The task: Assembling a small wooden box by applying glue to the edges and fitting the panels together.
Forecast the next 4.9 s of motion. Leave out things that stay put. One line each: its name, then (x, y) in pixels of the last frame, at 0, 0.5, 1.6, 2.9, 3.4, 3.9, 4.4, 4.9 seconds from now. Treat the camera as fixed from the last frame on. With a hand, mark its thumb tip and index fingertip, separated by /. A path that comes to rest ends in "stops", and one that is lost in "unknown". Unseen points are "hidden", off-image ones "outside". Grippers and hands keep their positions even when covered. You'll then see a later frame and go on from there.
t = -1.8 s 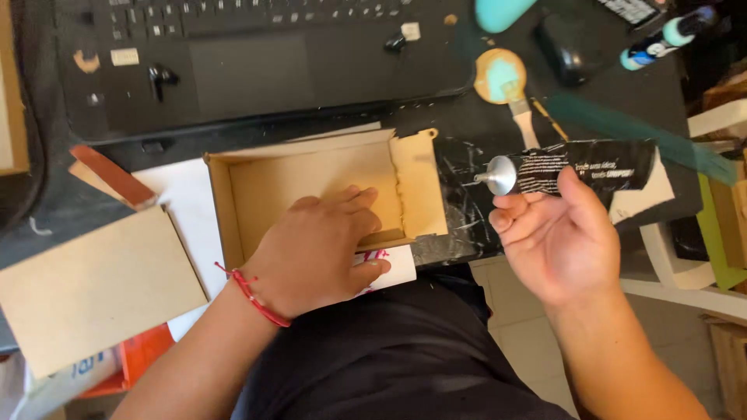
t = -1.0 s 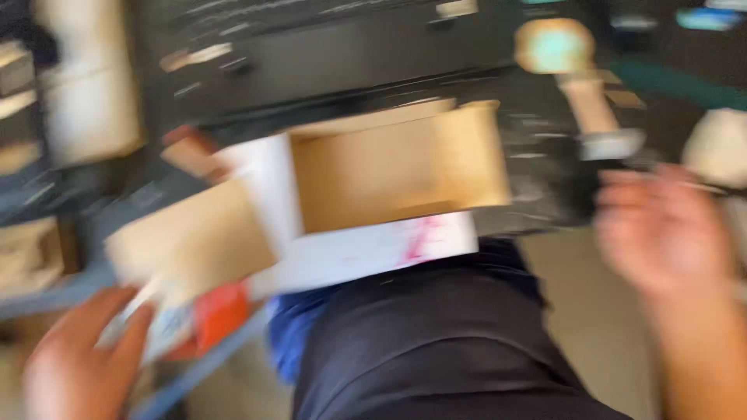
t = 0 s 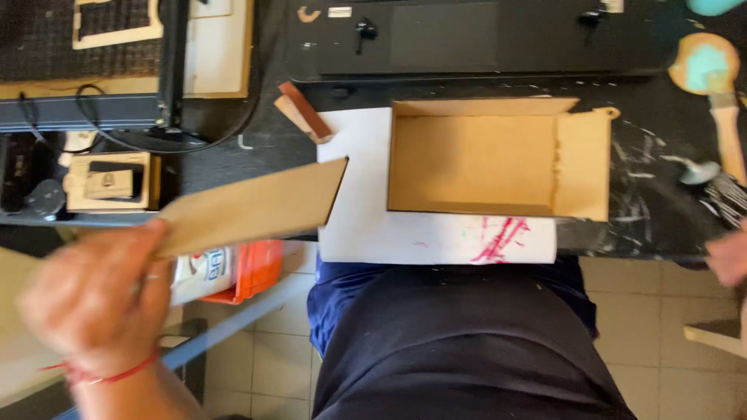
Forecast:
flat wooden lid panel: (247, 210) (627, 79) (527, 56) (521, 48) (503, 55) (481, 65) (478, 58) (495, 58)
left hand: (163, 256)/(161, 223) (521, 71)/(523, 48) (396, 128)/(392, 85) (413, 113)/(381, 51) (432, 80)/(438, 62) (419, 88)/(418, 75) (417, 83)/(416, 75) (424, 84)/(429, 70)
right hand: (739, 253)/(711, 255) (682, 92)/outside (583, 65)/(630, 84) (578, 53)/outside (605, 56)/(613, 31) (625, 185)/(623, 151) (596, 164)/(581, 143) (574, 163)/(591, 180)

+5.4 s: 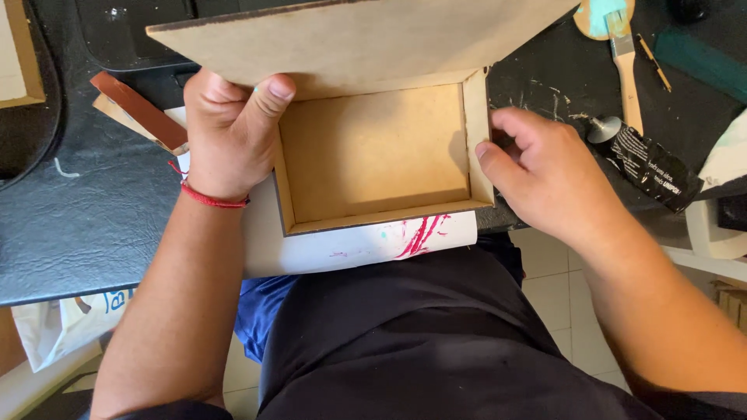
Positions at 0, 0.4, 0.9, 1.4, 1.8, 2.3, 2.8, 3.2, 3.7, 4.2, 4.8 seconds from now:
flat wooden lid panel: (368, 44) (382, 49) (378, 49) (370, 51) (372, 61) (360, 75) (386, 64) (377, 59) (360, 64) (292, 99) (289, 104)
small wooden box: (381, 154) (382, 153) (380, 153) (376, 151) (375, 149) (363, 146) (365, 147) (368, 156) (371, 154) (311, 200) (322, 194)
left hand: (288, 79)/(294, 56) (292, 79)/(294, 55) (294, 80)/(296, 57) (293, 79)/(293, 57) (258, 114)/(226, 37) (270, 158)/(242, 90) (267, 179)/(243, 100) (269, 171)/(241, 92) (272, 182)/(230, 87) (229, 236)/(147, 141) (210, 131)/(202, 122)
right hand: (483, 148)/(498, 163) (493, 145)/(506, 162) (487, 148)/(508, 164) (482, 140)/(513, 168) (498, 130)/(479, 121) (484, 140)/(497, 152) (482, 135)/(507, 154) (485, 128)/(511, 158) (487, 108)/(517, 142) (429, 156)/(455, 187) (423, 161)/(419, 101)

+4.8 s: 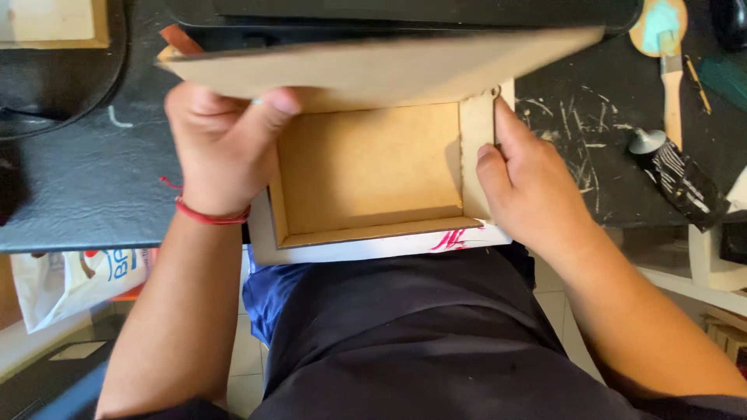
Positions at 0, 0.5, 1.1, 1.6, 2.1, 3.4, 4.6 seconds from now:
flat wooden lid panel: (379, 72) (380, 74) (381, 79) (380, 80) (380, 78) (390, 125) (394, 169)
small wooden box: (381, 170) (377, 170) (380, 170) (377, 169) (377, 168) (368, 190) (406, 219)
left hand: (295, 91)/(286, 82) (297, 91)/(290, 91) (300, 95)/(290, 87) (300, 96)/(294, 91) (300, 96)/(292, 94) (245, 170)/(245, 101) (318, 175)/(308, 127)
right hand: (485, 148)/(485, 91) (479, 148)/(475, 100) (477, 149)/(466, 96) (478, 148)/(459, 116) (477, 148)/(468, 103) (482, 149)/(497, 189) (505, 198)/(511, 146)

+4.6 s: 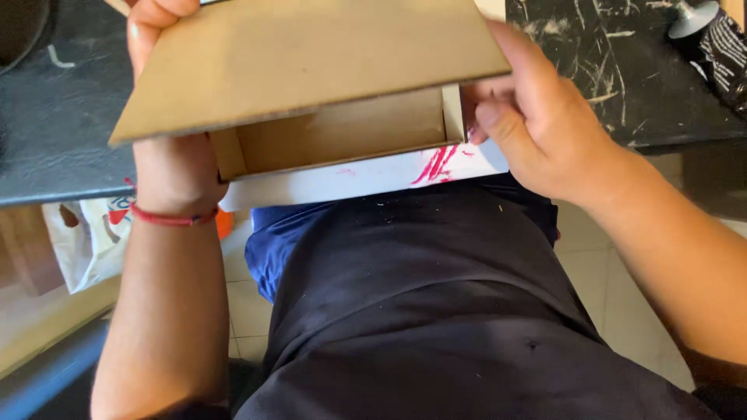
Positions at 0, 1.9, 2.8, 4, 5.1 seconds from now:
flat wooden lid panel: (315, 64) (348, 11) outside outside hidden
small wooden box: (338, 128) (331, 103) (329, 91) (333, 90) (318, 98)
left hand: (211, 73)/(206, 21) (188, 48)/(214, 67) (194, 91)/(198, 63) (209, 86)/(185, 95) (210, 79)/(192, 99)
right hand: (481, 104)/(484, 30) (430, 40)/outside outside outside unknown

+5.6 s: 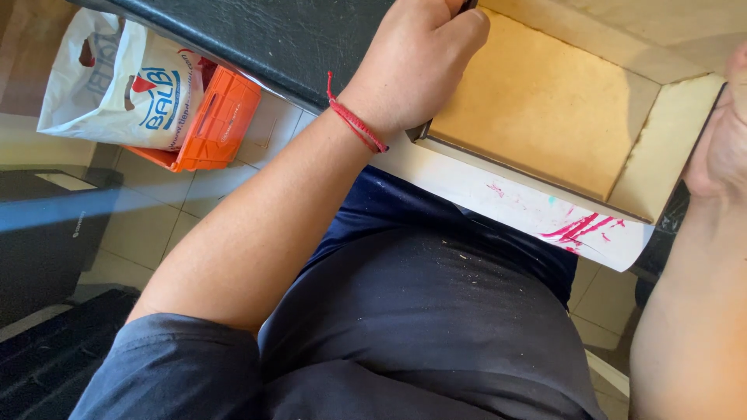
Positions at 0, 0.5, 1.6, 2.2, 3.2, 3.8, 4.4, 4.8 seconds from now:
flat wooden lid panel: hidden (659, 25) hidden hidden (618, 111) (599, 101) (589, 112) (643, 87)
small wooden box: (566, 111) (568, 112) (572, 103) (559, 154) (584, 97) (603, 76) (593, 87) (643, 60)
left hand: (468, 28)/(434, 32) (472, 28)/(443, 38) (471, 18)/outside outside (517, 22)/outside outside outside (539, 36)/outside

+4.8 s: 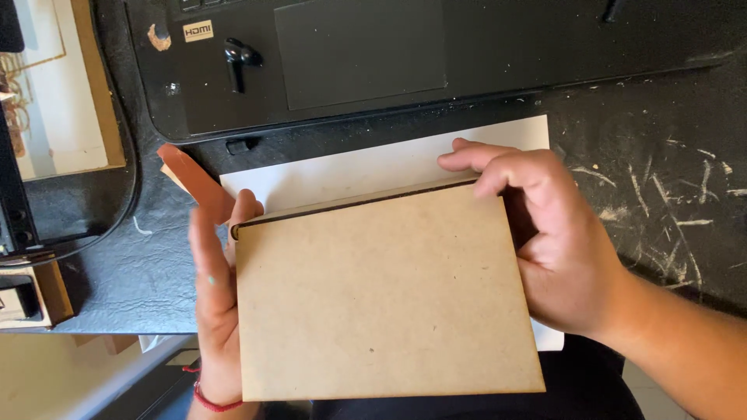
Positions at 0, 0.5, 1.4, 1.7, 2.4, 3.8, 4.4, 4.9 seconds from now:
flat wooden lid panel: (383, 299) (382, 303) (364, 293) (363, 294) (365, 289) (362, 283) (400, 291) (315, 275)
small wooden box: (376, 268) (374, 207) (366, 201) (362, 200) (361, 197) (360, 203) (390, 198) (301, 203)
left hand: (287, 295)/(213, 216) (287, 286)/(270, 242) (278, 271)/(272, 250) (272, 267)/(267, 241) (276, 278)/(273, 245) (265, 267)/(274, 248) (209, 227)/(244, 217) (224, 279)/(216, 203)
right hand: (451, 253)/(485, 189) (460, 253)/(486, 167) (526, 321)/(537, 219) (502, 325)/(534, 205) (497, 334)/(526, 204) (488, 329)/(534, 207) (545, 303)/(540, 179) unknown

